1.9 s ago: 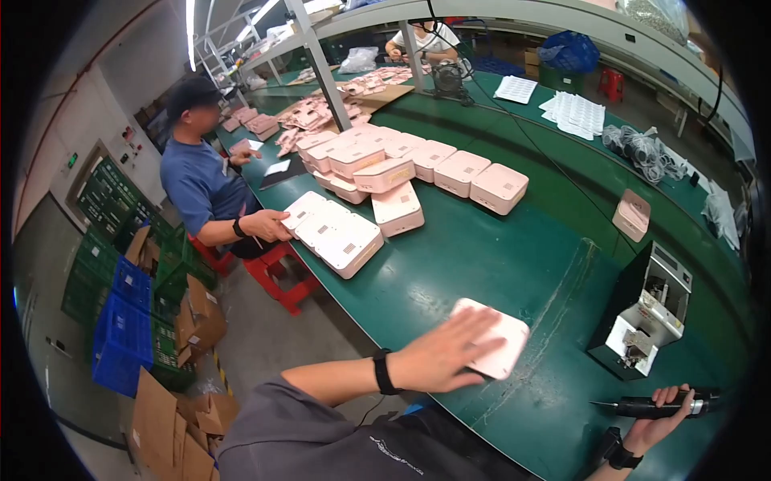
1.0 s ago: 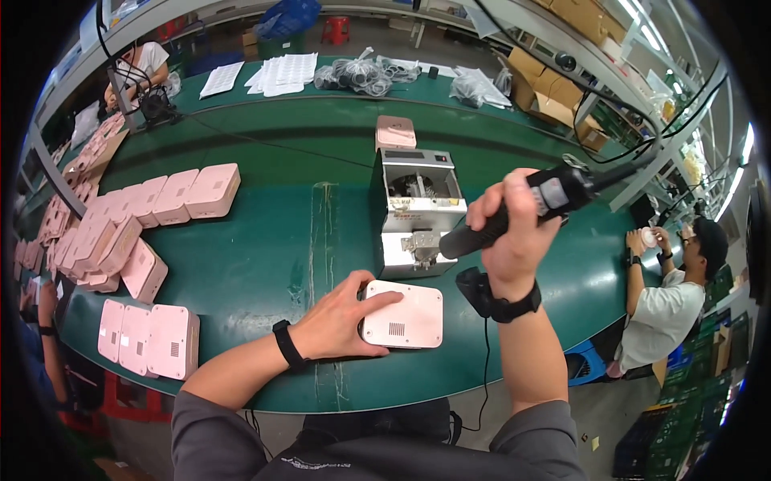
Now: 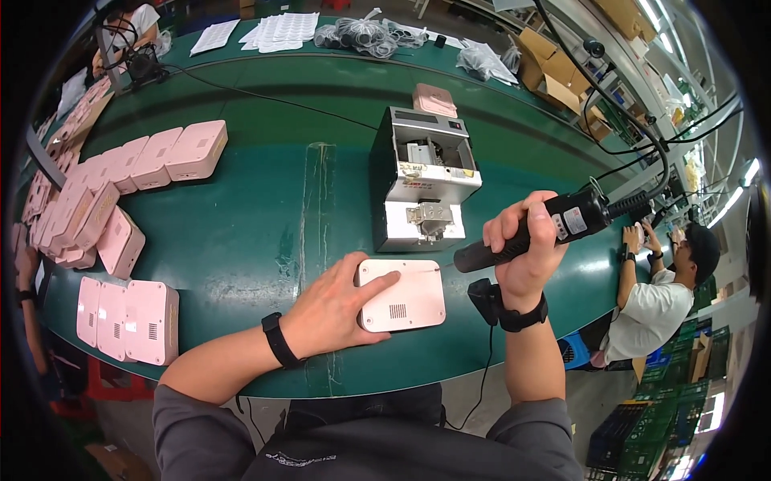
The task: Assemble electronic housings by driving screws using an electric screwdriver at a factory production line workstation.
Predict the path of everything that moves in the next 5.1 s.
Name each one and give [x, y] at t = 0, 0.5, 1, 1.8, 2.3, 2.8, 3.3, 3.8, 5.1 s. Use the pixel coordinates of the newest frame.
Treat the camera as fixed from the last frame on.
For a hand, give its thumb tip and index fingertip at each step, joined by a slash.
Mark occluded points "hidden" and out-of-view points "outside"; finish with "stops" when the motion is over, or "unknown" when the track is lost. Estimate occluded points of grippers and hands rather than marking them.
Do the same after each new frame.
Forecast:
black electric screwdriver: [532, 231] [530, 226] [542, 188] [499, 209] [549, 194] [501, 219] [449, 219] [520, 201] [525, 270]
right hand: [537, 204]/[527, 204] [530, 204]/[521, 202] [551, 152]/[537, 154] [496, 182]/[485, 189] [559, 161]/[543, 159] [510, 187]/[490, 179] [436, 210]/[431, 194] [520, 171]/[508, 159] [519, 257]/[509, 247]

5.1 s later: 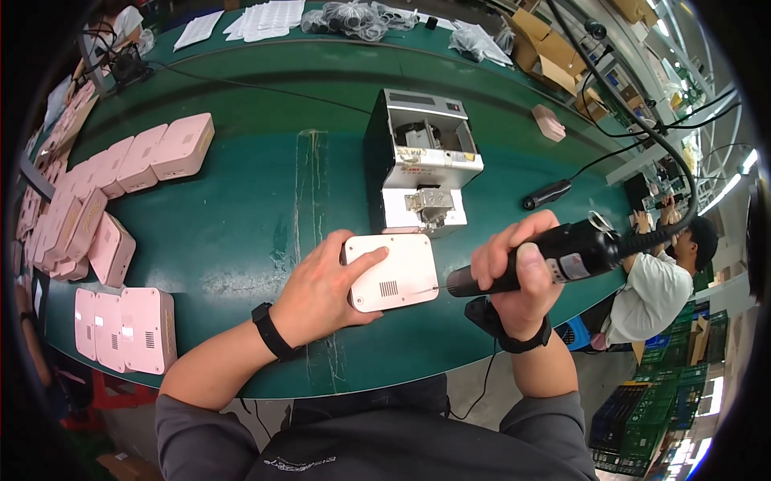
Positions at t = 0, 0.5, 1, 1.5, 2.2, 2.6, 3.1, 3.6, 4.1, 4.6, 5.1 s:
black electric screwdriver: [535, 261] [533, 169] [527, 282] [506, 281] [522, 261] [437, 318] [415, 316] [577, 247] [521, 243] [513, 241] [516, 240]
pink plastic housing: hidden [381, 274] [371, 278] [372, 276] [362, 274] [359, 277] [359, 276] [308, 358] [290, 260] [314, 73] [314, 73]
right hand: [529, 248]/[516, 237] [538, 141]/[522, 137] [541, 280]/[518, 246] [512, 276]/[497, 248] [587, 226]/[544, 210] [475, 354]/[461, 267] [437, 331]/[434, 275] [627, 221]/[603, 211] [547, 222]/[530, 222] [538, 215]/[522, 217] [545, 207]/[529, 209]

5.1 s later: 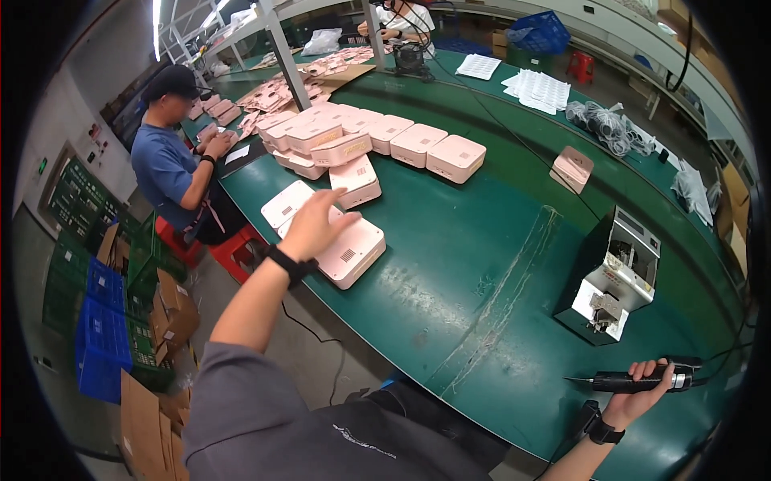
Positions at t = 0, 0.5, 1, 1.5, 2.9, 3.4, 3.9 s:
pink plastic housing: [341, 148] [347, 148] [346, 140] [383, 119] stops
pink plastic housing: [355, 180] [355, 180] [355, 180] [355, 180] [347, 163] stops
left hand: [355, 217]/[343, 189] [338, 167]/[341, 136] [334, 163]/[333, 131] [370, 138]/[381, 114] [345, 187]/[344, 161] [302, 230]/[296, 197] [317, 248]/[310, 213]

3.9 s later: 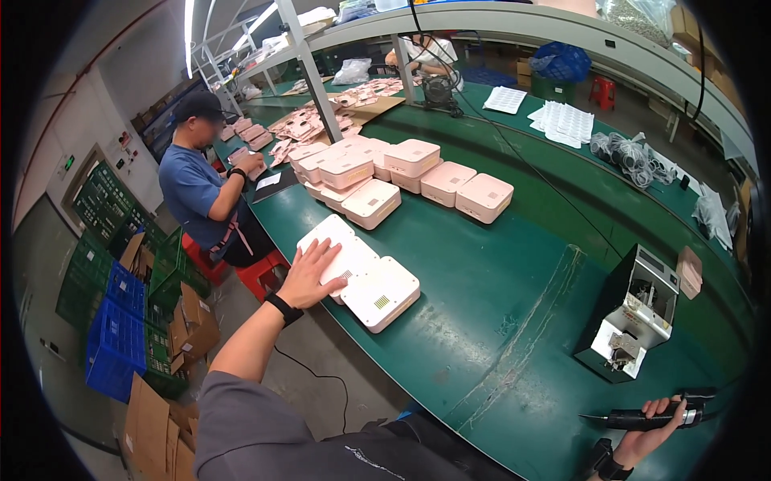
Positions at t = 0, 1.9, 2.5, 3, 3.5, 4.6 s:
black electric screwdriver: [648, 417] [650, 418] [648, 416] [653, 414] [657, 443] [683, 383]
pink plastic housing: [382, 292] [442, 337] [442, 337] [451, 345] [552, 401] [554, 402]
pink plastic housing: [348, 265] [445, 249] [437, 235] [447, 234] stops
pink plastic housing: [325, 240] [407, 217] [402, 211] [414, 214] stops
left hand: [343, 281]/[337, 246] [443, 244]/[430, 212] [432, 223]/[413, 200] [449, 395]/[475, 343] [516, 422]/[567, 397] [513, 408]/[572, 379]
right hand: [684, 402]/[676, 396] [683, 405]/[674, 400] [680, 403]/[671, 399] [683, 404]/[674, 395] [677, 429]/[679, 424] [694, 353]/[689, 356]

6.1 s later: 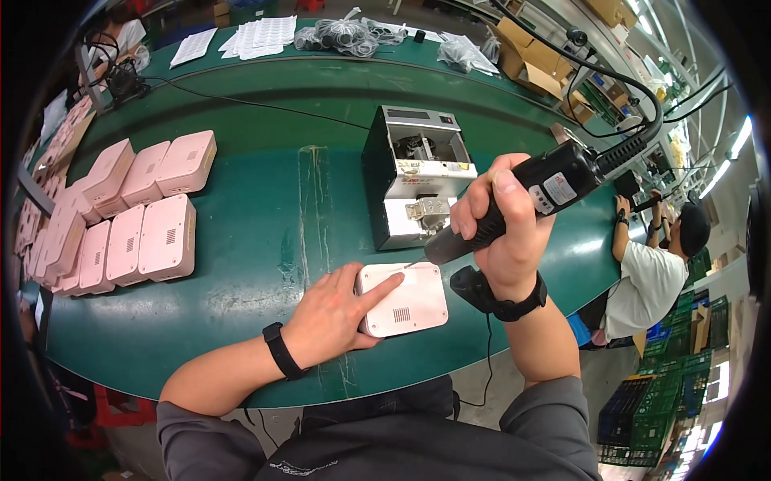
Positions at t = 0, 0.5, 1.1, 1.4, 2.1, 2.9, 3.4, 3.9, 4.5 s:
black electric screwdriver: [516, 202] [519, 184] [522, 165] [533, 193] [496, 208] [532, 191] [529, 251] [530, 246] [523, 186]
pink plastic housing: [402, 298] [416, 292] [431, 285] [433, 283] [434, 287] [397, 279] stops

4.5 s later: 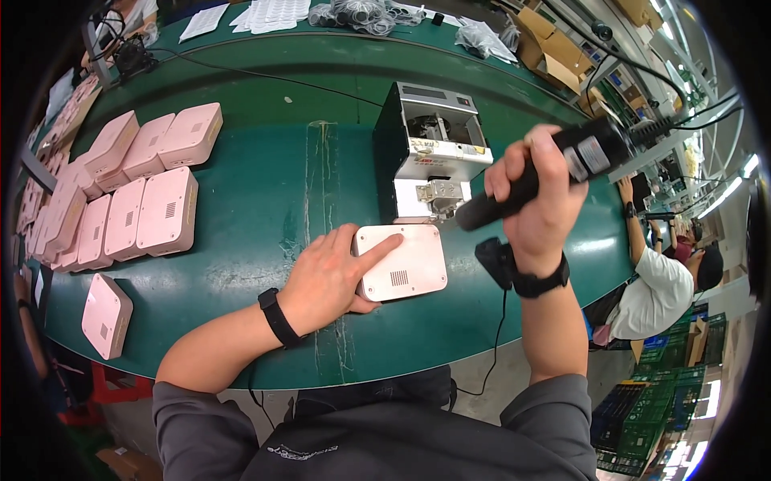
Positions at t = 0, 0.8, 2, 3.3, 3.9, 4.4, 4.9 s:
black electric screwdriver: [545, 174] [517, 287] [471, 285] [496, 291] [467, 296] [461, 296] [444, 299]
right hand: [545, 136]/[530, 138] [506, 282]/[501, 256] [491, 280]/[478, 223] [558, 292]/[527, 234] [502, 290]/[475, 247] [481, 297]/[474, 245] [453, 304]/[453, 251]

